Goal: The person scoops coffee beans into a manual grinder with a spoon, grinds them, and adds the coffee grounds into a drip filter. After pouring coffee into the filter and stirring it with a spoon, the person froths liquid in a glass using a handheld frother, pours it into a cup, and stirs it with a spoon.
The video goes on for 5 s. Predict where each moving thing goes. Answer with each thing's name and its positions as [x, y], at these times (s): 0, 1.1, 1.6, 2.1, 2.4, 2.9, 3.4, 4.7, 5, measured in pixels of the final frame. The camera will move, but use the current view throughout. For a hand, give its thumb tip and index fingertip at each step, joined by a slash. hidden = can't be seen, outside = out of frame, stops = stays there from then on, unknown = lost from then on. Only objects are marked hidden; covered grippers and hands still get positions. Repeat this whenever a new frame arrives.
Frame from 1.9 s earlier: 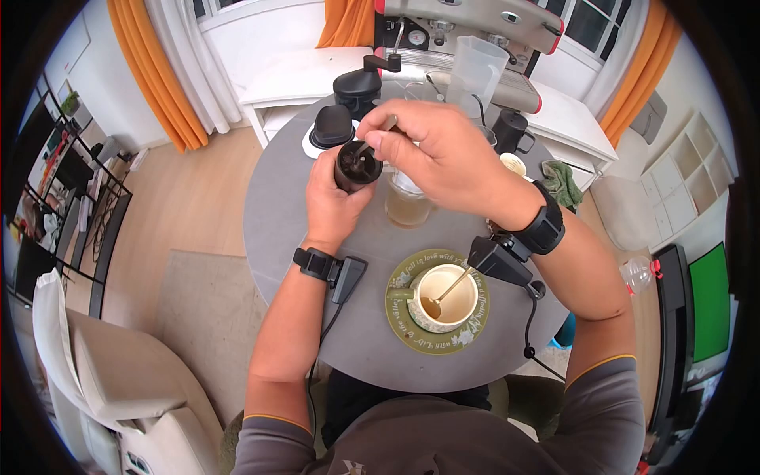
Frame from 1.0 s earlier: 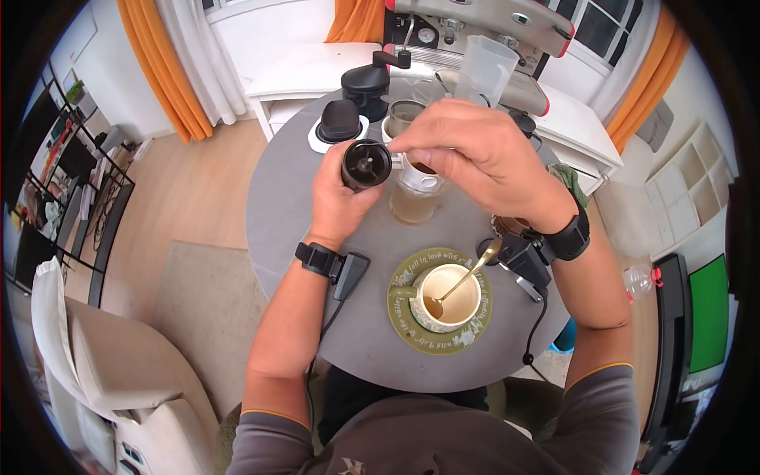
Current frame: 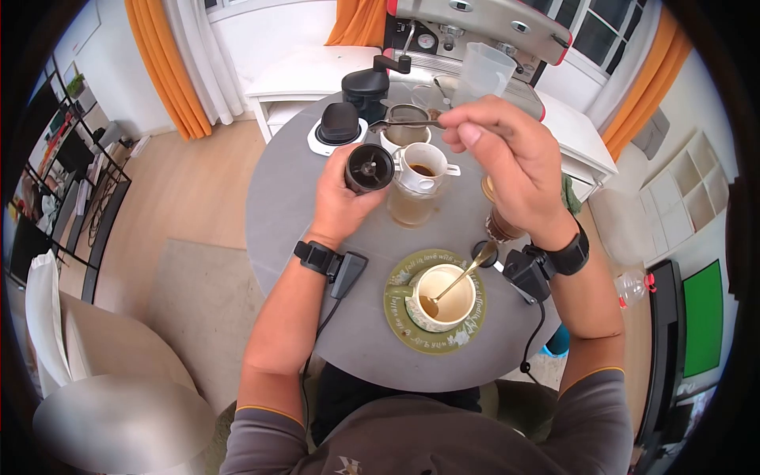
black manual coffee grinder body: [367, 172] [345, 163] [345, 164] [348, 175] [352, 177] [358, 189] [363, 193] [344, 258] [315, 271]
grinder crank handle with black lid and knob: [502, 270] [502, 270] [505, 272] [593, 243] [496, 163] [398, 161] [402, 161] hidden [328, 137]
small silver metal spoon: [410, 123] [451, 168] [451, 168] [451, 168] [451, 168] hidden hidden hidden hidden
left hand: [385, 183]/[369, 151] [373, 168]/[353, 141] [370, 171]/[358, 151] [375, 176]/[357, 153] [376, 188]/[362, 163] [380, 204]/[379, 172] [384, 212]/[385, 182] [377, 282]/[373, 228] [369, 278]/[331, 204]
right hand: [465, 130]/[448, 118] [557, 249]/[557, 239] [521, 291]/[527, 288] [604, 268]/[596, 286] [523, 205]/[541, 210] [454, 200]/[452, 193] [456, 201]/[448, 187] [218, 244]/[215, 211] [413, 84]/[421, 75]

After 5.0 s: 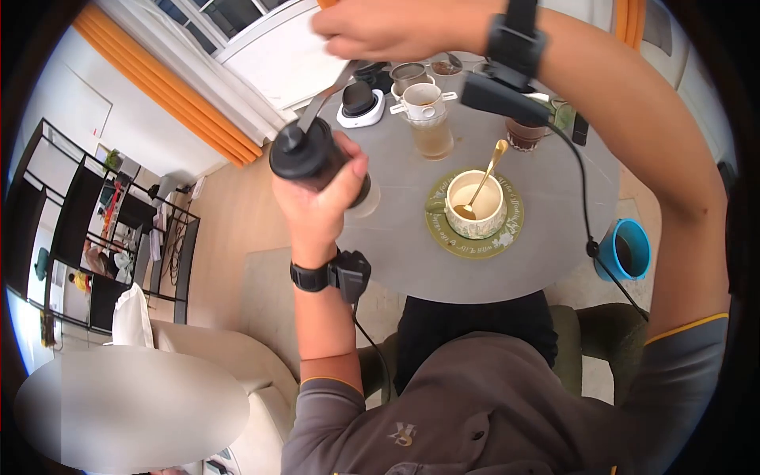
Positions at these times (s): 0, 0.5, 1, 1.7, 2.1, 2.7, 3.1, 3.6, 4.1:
black manual coffee grinder body: [327, 170] [368, 186] [413, 205] [446, 194] [318, 178] [397, 230] [377, 167] [308, 187] [398, 250]
grinder crank handle with black lid and knob: [323, 97] [346, 112] [368, 127] [357, 125] [351, 124] [374, 170] [377, 200] [350, 136] [377, 175]
left hand: [363, 163]/[327, 128] [406, 151]/[388, 117] [451, 216]/[442, 180] [456, 210]/[442, 180] [343, 163]/[329, 143] [422, 248]/[411, 195] [396, 180]/[372, 150] [341, 185]/[314, 153] [433, 266]/[413, 215]
right hand: [340, 42]/[352, 34] [333, 255]/[325, 223] [303, 106]/[316, 94] [315, 221]/[305, 192] [428, 120]/[422, 108] [303, 116]/[301, 97] [422, 301]/[395, 285] [426, 130]/[423, 109] [339, 129]/[338, 107]

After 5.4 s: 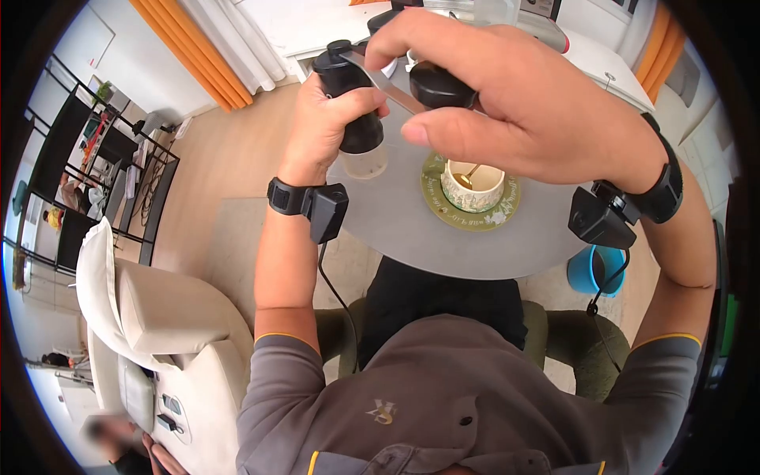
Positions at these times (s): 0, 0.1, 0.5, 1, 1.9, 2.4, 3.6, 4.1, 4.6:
black manual coffee grinder body: [355, 115] [347, 110] [336, 86] [351, 66] [389, 106] [395, 110] [422, 129] [396, 114] [402, 123]
grinder crank handle with black lid and knob: [386, 83] [382, 76] [367, 54] [383, 40] [425, 112] [438, 114] [431, 81] [440, 95] [400, 124]
left hand: [379, 90]/[373, 75] [366, 81]/[364, 76] [350, 65]/[341, 36] [367, 46]/[355, 21] [404, 105]/[396, 81] [419, 114]/[407, 89] [436, 140]/[425, 104] [417, 120]/[404, 95] [426, 143]/[415, 118]
right hand: [422, 128]/[377, 67] [415, 68]/[448, 63] unknown

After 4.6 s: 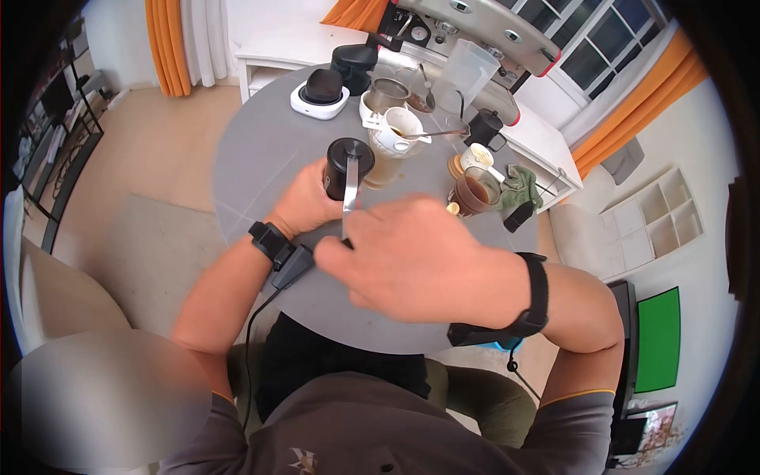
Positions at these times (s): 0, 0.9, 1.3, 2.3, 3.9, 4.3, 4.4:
black manual coffee grinder body: [340, 179] [329, 180] [344, 195] [345, 237] hidden [260, 293] [238, 258]
grinder crank handle with black lid and knob: [349, 199] [390, 136] [378, 227] [373, 250] hidden [320, 185] [323, 203]
left hand: [360, 209]/[354, 176] [351, 196]/[346, 151] [360, 208]/[348, 179] [362, 258]/[351, 224] [302, 266]/[307, 241] [286, 316]/[283, 282] [277, 292]/[272, 246]
right hand: [363, 275]/[361, 256] [437, 127]/[443, 110] [365, 321]/[374, 308] [298, 339]/[312, 318] [355, 289]/[349, 281] [410, 182]/[414, 156] [429, 251]/[431, 217]

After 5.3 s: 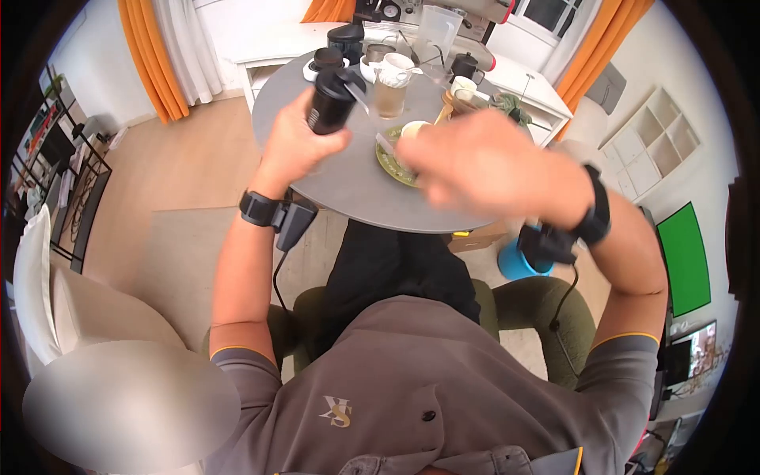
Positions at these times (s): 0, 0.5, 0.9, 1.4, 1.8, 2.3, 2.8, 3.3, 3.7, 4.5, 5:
black manual coffee grinder body: [328, 110] [374, 149] [308, 115] [319, 126] [297, 117] [293, 119] [288, 115] [283, 110] [341, 142] [354, 150] [331, 131]
grinder crank handle with black lid and knob: [369, 115] [396, 81] [319, 116] [339, 68] [295, 93] [319, 66] [322, 75] [325, 85] [336, 86] [348, 94] [331, 107]
left hand: [352, 131]/[343, 104] [382, 170]/[380, 126] [323, 131]/[316, 103] [336, 140]/[328, 114] [320, 137]/[312, 123] [319, 131]/[314, 116] [348, 152]/[344, 131] [306, 124]/[296, 106] [357, 154]/[348, 126] [361, 164]/[351, 135] [340, 145]/[330, 121]
right hand: [430, 182]/[419, 155] [383, 34]/[381, 21] [369, 182]/[342, 158] [345, 37]/[344, 26] [358, 125]/[341, 115] [348, 50]/[356, 46] [257, 115]/[254, 107] [381, 107]/[372, 95] [296, 46]/[300, 34] [314, 60]/[314, 47] [327, 180]/[316, 150]

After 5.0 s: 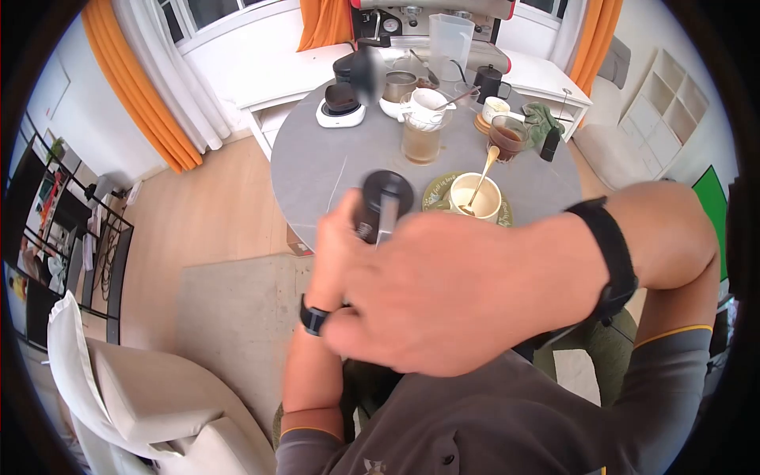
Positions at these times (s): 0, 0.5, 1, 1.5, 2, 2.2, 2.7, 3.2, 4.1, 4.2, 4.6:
black manual coffee grinder body: [374, 214] [353, 215] [340, 210] [329, 206] [385, 236] [324, 205] [412, 247] [345, 210] [377, 224] [373, 224] [354, 226]
grinder crank handle with black lid and knob: [386, 226] [406, 171] [388, 193] [366, 220] [397, 156] [389, 188] [396, 204] [375, 236] [390, 261] [393, 235] [404, 152]
left hand: [389, 230]/[370, 201] [381, 225]/[357, 193] [416, 253]/[403, 213] [353, 221]/[326, 190] [406, 254]/[383, 206] [353, 221]/[323, 189] [421, 263]/[403, 217] [372, 226]/[343, 195] [391, 236]/[370, 202] [411, 248]/[398, 213] [382, 246]/[352, 200]
right hand: [400, 325]/[382, 294] [461, 162]/[449, 144] [348, 248]/[329, 222] [436, 283]/[421, 256] [395, 116]/[385, 93] [453, 208]/[448, 187] [334, 159]/[318, 132] [430, 324]/[416, 306] [401, 361]/[379, 338] [357, 343]/[329, 314] [428, 121]/[421, 103]

